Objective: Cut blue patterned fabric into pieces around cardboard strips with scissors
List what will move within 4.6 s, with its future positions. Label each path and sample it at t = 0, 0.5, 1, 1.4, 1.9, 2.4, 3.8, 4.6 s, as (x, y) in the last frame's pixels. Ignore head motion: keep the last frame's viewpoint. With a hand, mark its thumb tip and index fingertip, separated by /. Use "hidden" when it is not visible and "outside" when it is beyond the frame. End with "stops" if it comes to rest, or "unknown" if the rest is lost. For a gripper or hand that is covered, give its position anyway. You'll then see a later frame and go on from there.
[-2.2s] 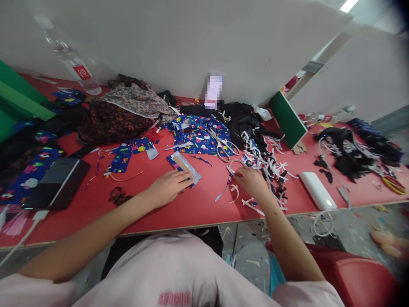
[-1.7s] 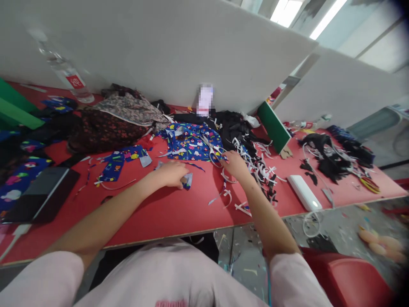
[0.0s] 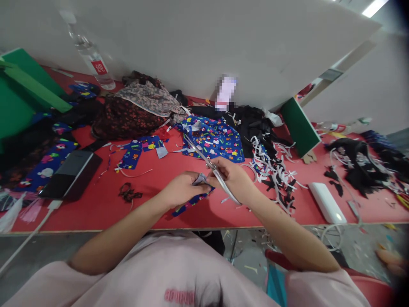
metal scissors: (212, 167) (231, 175) (235, 197) (235, 197) (234, 199) (236, 199) (230, 197) (230, 197)
left hand: (211, 187)/(212, 190) (208, 183)/(210, 186) (209, 182)/(209, 182) (207, 181)/(207, 182) (206, 182)/(207, 185) (206, 183)/(207, 185) (211, 187)/(211, 190) (206, 182)/(210, 190)
right hand: (208, 180)/(209, 169) (221, 184)/(221, 175) (226, 207)/(227, 194) (227, 211)/(228, 198) (228, 216)/(230, 202) (228, 219)/(232, 203) (222, 214)/(228, 201) (223, 214)/(228, 202)

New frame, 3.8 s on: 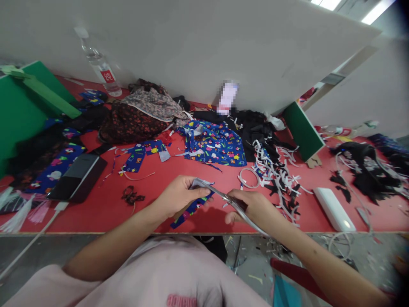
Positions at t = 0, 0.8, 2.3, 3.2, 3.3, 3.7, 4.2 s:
metal scissors: (231, 201) (231, 201) (214, 174) stops
blue patterned fabric piece with cardboard strip: (193, 201) (195, 201) (190, 197) (189, 187) (190, 188) (184, 180) (185, 177)
thin white tape roll: (249, 178) (249, 178) (249, 178) (249, 177) (248, 177) (245, 172) (212, 188)
left hand: (212, 191)/(212, 194) (207, 186)/(211, 194) (203, 175)/(204, 180) (190, 188)/(187, 190) (190, 188)/(190, 188) (190, 187)/(198, 186) (194, 181)/(197, 182)
right hand: (223, 219)/(229, 205) (224, 219)/(229, 206) (221, 179)/(219, 174) (246, 182)/(246, 182) (248, 184)/(249, 185) (256, 173)/(250, 168) (219, 181)/(215, 182)

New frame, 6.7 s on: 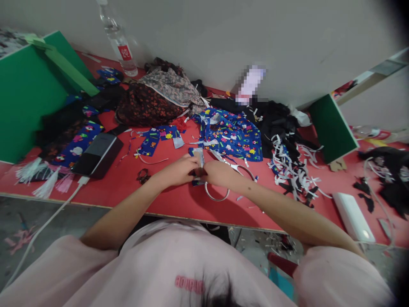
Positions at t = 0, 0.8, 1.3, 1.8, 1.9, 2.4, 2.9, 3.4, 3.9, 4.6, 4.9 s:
blue patterned fabric piece with cardboard strip: (197, 166) (199, 163) (201, 160) (201, 160) (201, 158) (197, 150) (186, 148) (201, 171) (210, 190) (209, 175) (209, 176)
thin white tape roll: (217, 189) (219, 190) (220, 190) (219, 184) (219, 181) (215, 170) (219, 172) (224, 176) stops
left hand: (195, 175)/(198, 178) (196, 178)/(196, 160) (206, 177)/(204, 164) (206, 179)/(207, 167) (205, 178)/(207, 167) (201, 170)/(201, 163) (196, 154)/(193, 151) (184, 169)/(204, 169) (220, 191)/(217, 196) (217, 178)/(221, 169) (218, 179)/(222, 168)
right hand: (203, 176)/(206, 176) (204, 178)/(206, 180) (206, 176)/(207, 177) (211, 176)/(207, 175) (213, 176)/(208, 174) (209, 176)/(203, 177) (213, 173)/(213, 170) (222, 169)/(224, 167) (219, 178)/(219, 180) (221, 168)/(217, 169) (222, 170)/(219, 171)

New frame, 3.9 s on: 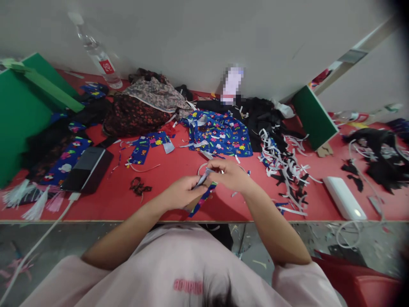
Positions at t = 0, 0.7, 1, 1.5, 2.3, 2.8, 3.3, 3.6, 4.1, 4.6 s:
blue patterned fabric piece with cardboard strip: (201, 189) (198, 175) (199, 176) (200, 176) (201, 177) (202, 178) stops
left hand: (210, 189)/(209, 194) (206, 177)/(210, 168) (207, 178)/(211, 167) (208, 179)/(212, 167) (209, 181)/(214, 174) (210, 181)/(214, 170) (210, 182)/(213, 169) (210, 182)/(212, 167) (211, 185)/(211, 164) (213, 184)/(216, 171)
right hand: (208, 177)/(209, 179) (209, 167)/(206, 168) (210, 169)/(207, 170) (210, 170)/(208, 172) (212, 172)/(209, 173) (212, 175)/(208, 173) (214, 175)/(210, 173) (214, 176)/(212, 174) (217, 178)/(214, 178) (219, 178)/(216, 179)

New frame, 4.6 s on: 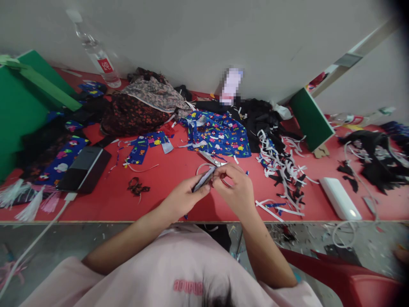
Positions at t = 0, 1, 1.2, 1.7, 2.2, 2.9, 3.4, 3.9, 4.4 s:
blue patterned fabric piece with cardboard strip: (203, 180) (204, 181) (204, 181) (204, 181) (203, 180) (204, 179) (200, 186) (203, 191) (205, 190)
right hand: (218, 179)/(215, 179) (219, 179)/(216, 180) (219, 179)/(216, 179) (218, 181)/(216, 182) (226, 176)/(223, 179) (214, 177)/(215, 179) (241, 169)/(238, 170) (218, 171)/(213, 171) (215, 173)/(214, 176)

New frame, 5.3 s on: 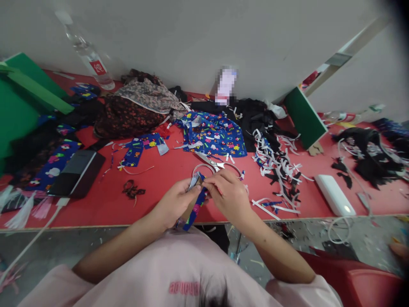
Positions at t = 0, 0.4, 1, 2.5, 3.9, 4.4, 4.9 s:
blue patterned fabric piece with cardboard strip: (194, 200) (189, 194) (194, 194) (205, 161) (191, 177) (182, 182) (181, 180)
thin white tape roll: (203, 174) (203, 174) hidden hidden (206, 187) (198, 192) (194, 192)
left hand: (206, 185)/(209, 186) (198, 177)/(203, 179) (203, 184)/(208, 176) (204, 179)/(205, 176) (184, 175)/(184, 167) (184, 177)/(185, 178) (183, 180)/(186, 173)
right hand: (208, 183)/(202, 184) (207, 194)/(196, 181) (199, 169)/(203, 177) (214, 174)/(213, 181) (207, 182)/(202, 186) (193, 185)/(188, 188) (185, 181)/(183, 183)

